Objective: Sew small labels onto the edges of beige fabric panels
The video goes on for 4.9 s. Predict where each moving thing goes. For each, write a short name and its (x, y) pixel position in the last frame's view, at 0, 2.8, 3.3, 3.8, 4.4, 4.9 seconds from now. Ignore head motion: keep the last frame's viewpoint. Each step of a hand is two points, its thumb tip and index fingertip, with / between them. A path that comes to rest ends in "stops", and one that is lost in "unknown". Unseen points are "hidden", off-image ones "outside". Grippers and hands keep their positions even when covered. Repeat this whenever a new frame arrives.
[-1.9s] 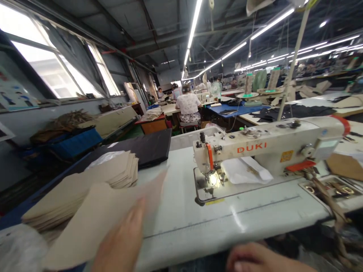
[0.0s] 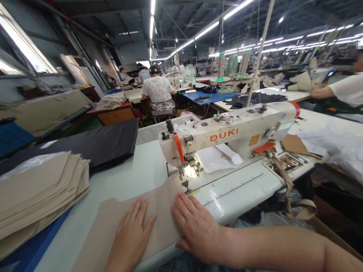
beige fabric panel: (128, 227) (148, 204) (165, 204) (155, 205) (135, 246) (135, 246)
small beige fabric label: hidden hidden hidden hidden (164, 195) (172, 197)
small metal ring: hidden hidden hidden hidden (195, 196) (176, 195)
right hand: (174, 243)/(172, 205) (174, 221)/(174, 206) (223, 155)/(221, 157) (223, 155)/(219, 157) (202, 196)/(195, 197) (176, 197)/(177, 192)

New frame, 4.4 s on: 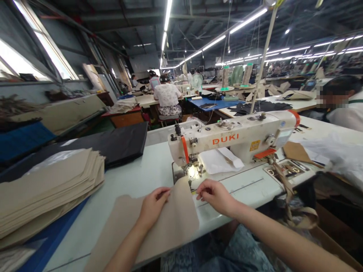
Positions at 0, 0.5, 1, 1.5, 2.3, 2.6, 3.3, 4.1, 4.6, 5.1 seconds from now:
small beige fabric label: (169, 192) (176, 194) (178, 196) (181, 199) (184, 204) (186, 209) (189, 206) (188, 206) (190, 206) (193, 194)
small metal ring: (197, 194) (180, 192) (181, 194) (186, 197) (188, 203) (187, 205) (190, 204) (189, 204) (190, 204) (191, 195)
left hand: (169, 191)/(171, 191) (177, 195)/(176, 195) (179, 196)/(181, 197) (183, 200)/(179, 196) (187, 203)/(186, 202) (189, 207)/(186, 207) (188, 207)/(184, 207) (188, 207)/(185, 207) (192, 206)/(189, 207) (186, 199)/(187, 185)
right hand: (204, 195)/(197, 195) (180, 194)/(180, 190) (184, 195)/(181, 194) (187, 198)/(185, 195) (186, 202)/(189, 200) (186, 211)/(187, 203) (191, 203)/(192, 209) (188, 205)/(190, 206) (192, 206)/(192, 209) (198, 197)/(197, 199)

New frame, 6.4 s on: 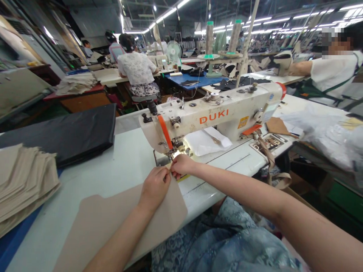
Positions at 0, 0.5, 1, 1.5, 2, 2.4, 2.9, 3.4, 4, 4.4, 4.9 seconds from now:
beige fabric panel: (119, 227) (121, 224) (124, 219) (124, 216) (126, 214) (125, 215) (124, 218) (131, 201) (131, 196) stops
left hand: (168, 173)/(170, 177) (168, 172)/(170, 175) (169, 172)/(171, 175) (170, 173)/(172, 175) (171, 172)/(173, 174) (171, 172)/(173, 174) (170, 175)/(174, 173) (172, 166)/(176, 163) stops
right hand: (172, 172)/(172, 175) (186, 191)/(183, 190) (176, 193)/(177, 190) (177, 192)/(177, 193) (177, 192)/(177, 193) (176, 190)/(177, 190) (174, 182)/(174, 181) (176, 174)/(176, 172) stops

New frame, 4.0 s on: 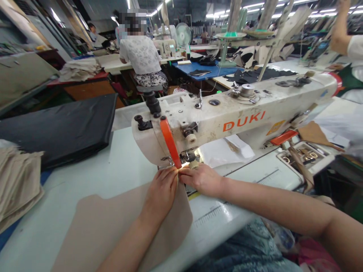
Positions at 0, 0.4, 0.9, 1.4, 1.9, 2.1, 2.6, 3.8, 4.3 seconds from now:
beige fabric panel: (122, 230) (121, 235) (122, 234) (122, 229) (122, 223) (123, 227) (122, 241) (120, 238) (121, 237)

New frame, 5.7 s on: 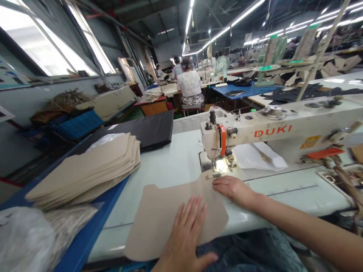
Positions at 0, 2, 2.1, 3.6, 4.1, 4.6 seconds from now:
beige fabric panel: (176, 215) (158, 130) stops
beige fabric panel: hidden hidden (67, 163) (184, 210) (179, 210) (176, 200)
small beige fabric label: hidden hidden hidden hidden outside (209, 195)
right hand: (217, 191)/(212, 189) (216, 188)/(210, 192) (216, 188)/(210, 192) (204, 202)/(196, 191) (202, 202)/(194, 191) (209, 198)/(206, 200)

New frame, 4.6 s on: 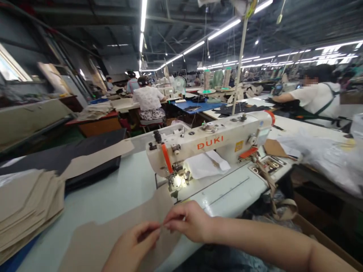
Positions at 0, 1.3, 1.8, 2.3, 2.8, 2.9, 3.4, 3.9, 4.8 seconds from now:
small beige fabric label: (162, 226) hidden hidden (175, 206) (175, 206) (174, 207) (176, 212) (172, 222) (172, 234)
small metal ring: hidden hidden (201, 174) (183, 199) (179, 203) (178, 204) (178, 211) (176, 220) (173, 233)
left hand: (162, 231)/(164, 235) (161, 201)/(162, 201) (162, 201)/(163, 201) (176, 207)/(177, 205) (174, 209)/(176, 207) (174, 210)/(176, 208) (177, 216)/(178, 214) (173, 220)/(176, 215) (171, 236)/(169, 238)
right hand: (162, 230)/(159, 233) (207, 159)/(208, 160) (201, 176)/(203, 171) (184, 196)/(186, 194) (181, 202)/(183, 201) (179, 203)/(182, 203) (177, 215)/(179, 211) (174, 220)/(179, 217) (175, 234)/(177, 241)

